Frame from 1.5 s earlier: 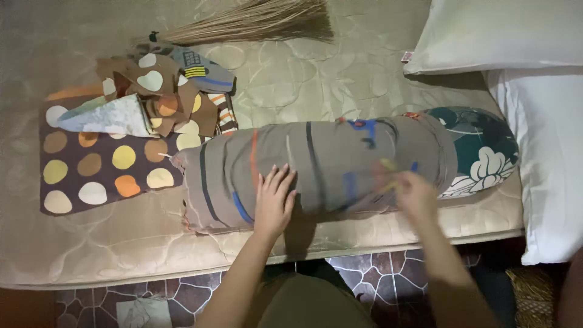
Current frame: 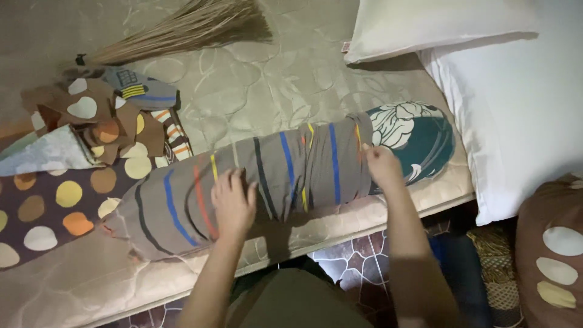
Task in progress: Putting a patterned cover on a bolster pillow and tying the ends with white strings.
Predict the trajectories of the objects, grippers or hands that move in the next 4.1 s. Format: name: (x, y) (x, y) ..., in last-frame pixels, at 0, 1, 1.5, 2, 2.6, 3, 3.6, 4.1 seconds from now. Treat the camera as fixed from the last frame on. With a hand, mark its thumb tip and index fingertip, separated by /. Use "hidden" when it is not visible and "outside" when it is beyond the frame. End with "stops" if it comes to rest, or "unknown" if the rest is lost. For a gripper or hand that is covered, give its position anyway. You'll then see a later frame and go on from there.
grey robot-print bolster cover: (251, 184) (263, 180) (261, 180) (258, 183) (260, 171) (250, 181) (249, 180) (259, 183)
green floral bolster pillow: (410, 141) (425, 137) (424, 142) (428, 140) (425, 131) (416, 145) (416, 147) (420, 147)
left hand: (254, 184)/(237, 170) (256, 172)/(249, 170) (253, 169)/(246, 164) (253, 168)/(243, 162) (249, 203)/(246, 191) (248, 179)/(238, 169) (277, 188)/(261, 175) (273, 182)/(265, 177)
right hand: (366, 146)/(371, 154) (384, 145)/(385, 140) (339, 160)/(363, 165) (382, 159)/(389, 166) (418, 150)/(414, 161) (377, 152)/(382, 167) (368, 173)/(374, 173) (353, 160)/(378, 161)

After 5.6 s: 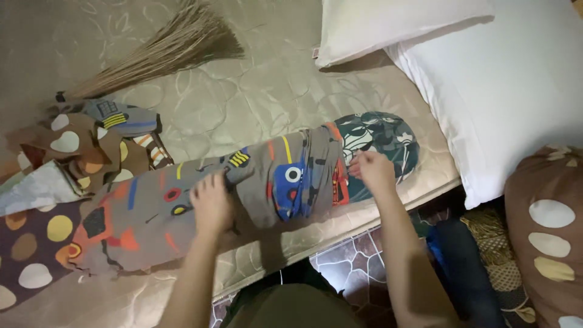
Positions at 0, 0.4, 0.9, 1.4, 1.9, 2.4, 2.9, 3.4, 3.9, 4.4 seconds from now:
grey robot-print bolster cover: (210, 199) (218, 194) (222, 190) (231, 191) (227, 192) (228, 195) (210, 180) (221, 177) stops
green floral bolster pillow: (381, 144) (380, 140) (383, 128) (369, 111) (387, 134) (392, 142) (380, 140) (385, 122) (367, 106) (371, 121)
left hand: (223, 196)/(218, 172) (254, 181)/(247, 174) (252, 186)/(244, 181) (248, 187)/(240, 182) (242, 182)/(235, 178) (257, 232)/(240, 215) (219, 196)/(216, 195) (230, 179)/(226, 176) (242, 199)/(238, 202) (235, 192)/(225, 180)
right hand: (358, 151)/(352, 160) (345, 163)/(355, 165) (360, 139)/(367, 140) (377, 123)/(392, 122) (349, 162)/(353, 161) (376, 179)/(379, 198) (358, 169)/(357, 168) (391, 151)/(395, 150) (365, 113)/(375, 116) (395, 146)/(401, 150)

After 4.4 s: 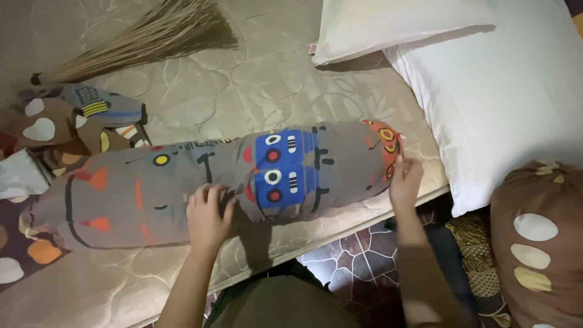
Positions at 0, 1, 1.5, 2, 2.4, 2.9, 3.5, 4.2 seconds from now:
grey robot-print bolster cover: (217, 186) (201, 214) (203, 215) (219, 202) (222, 202) (234, 223) (260, 214) (281, 186)
green floral bolster pillow: (376, 133) (384, 168) (381, 172) hidden hidden hidden hidden hidden
left hand: (234, 201)/(224, 188) (232, 204)/(220, 185) (244, 235)/(233, 182) (232, 201)/(233, 196) (238, 207)/(226, 188) (240, 266)/(239, 241) (140, 222)/(103, 230) (144, 259)/(145, 259)
right hand: (398, 158)/(404, 162) (355, 169)/(354, 168) (347, 183)/(355, 189) (401, 183)/(408, 171) (397, 191)/(400, 188) (412, 168)/(405, 165) (364, 172)/(387, 164) (427, 185)/(426, 196)

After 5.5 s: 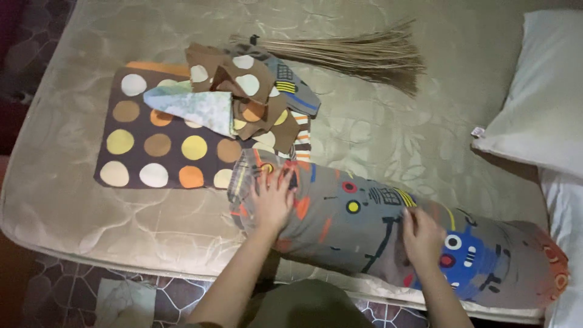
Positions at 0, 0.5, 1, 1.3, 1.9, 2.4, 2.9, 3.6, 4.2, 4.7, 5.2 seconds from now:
grey robot-print bolster cover: (392, 232) (392, 225) (391, 224) (376, 221) (352, 198) (372, 151) (364, 144) (389, 155) (385, 156) (405, 149) (422, 145)
left hand: (294, 190)/(290, 168) (224, 178)/(226, 174) (239, 190)/(244, 201) (256, 186)/(228, 174) (232, 91)/(233, 83) (362, 184)/(344, 185) (338, 166)/(333, 159) (362, 179)/(359, 166) (462, 267)/(450, 261) (476, 259)/(473, 250) (444, 254)/(466, 240)
right hand: (404, 212)/(408, 214) (328, 201)/(336, 178) (330, 201)/(338, 179) (364, 209)/(371, 198) (469, 242)/(484, 243) (470, 255)/(477, 249) (412, 269)/(408, 261) (440, 278)/(435, 275) (401, 269)/(401, 255) (426, 262)/(415, 251) (477, 266)/(463, 255)

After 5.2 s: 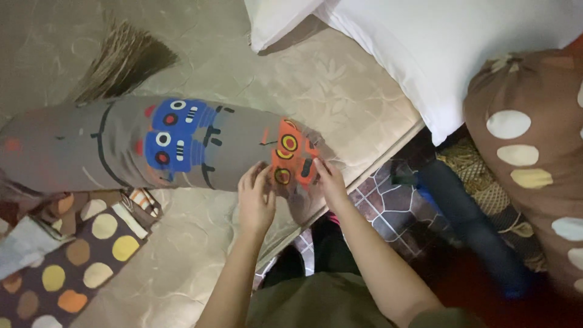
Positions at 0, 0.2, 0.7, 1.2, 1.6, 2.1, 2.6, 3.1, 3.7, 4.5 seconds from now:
grey robot-print bolster cover: (155, 146) (159, 147) (149, 136) (150, 146) (143, 148) (142, 147) (120, 145) (102, 153) (151, 150) (151, 152)
left hand: (269, 191)/(266, 168) (301, 173)/(301, 149) (285, 153)/(284, 146) (307, 163)/(300, 154) (298, 163)/(297, 154) (304, 172)/(306, 145) (254, 128)/(245, 109) (239, 132)/(235, 118) (299, 152)/(299, 141) (304, 157)/(307, 157)
right hand: (321, 161)/(314, 161) (317, 161)/(326, 167) (367, 113)/(365, 125) (386, 117)/(384, 119) (305, 163)/(303, 147) (312, 155)/(310, 157) (276, 114)/(283, 132) (262, 129)/(268, 147) (309, 144)/(311, 157) (331, 150)/(333, 149)

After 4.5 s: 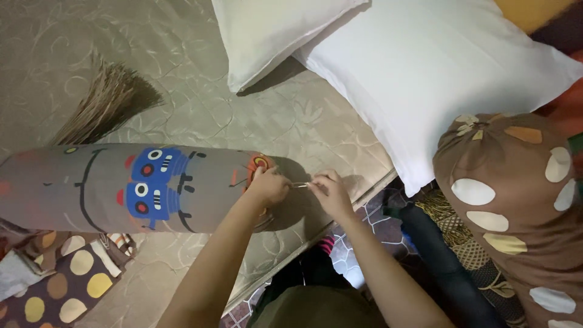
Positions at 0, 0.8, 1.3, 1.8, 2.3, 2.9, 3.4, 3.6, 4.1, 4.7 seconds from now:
grey robot-print bolster cover: (132, 188) (145, 184) (133, 184) (124, 200) (119, 201) (131, 236) (113, 224) (104, 228) (102, 233) (110, 228)
left hand: (285, 189)/(289, 188) (304, 213)/(300, 201) (243, 219)/(248, 222) (197, 255)/(204, 257) (197, 263)/(203, 266) outside/(166, 326) (230, 308)/(231, 308) (224, 319)/(227, 315) (222, 326)/(220, 326) (227, 293)/(224, 294)
right hand: (310, 185)/(312, 184) (308, 213)/(311, 212) (304, 219)/(305, 215) (277, 265)/(278, 260) (262, 254)/(264, 231) outside (196, 314)/(196, 317) (204, 315)/(202, 314) (230, 291)/(236, 290) (233, 289)/(234, 284)

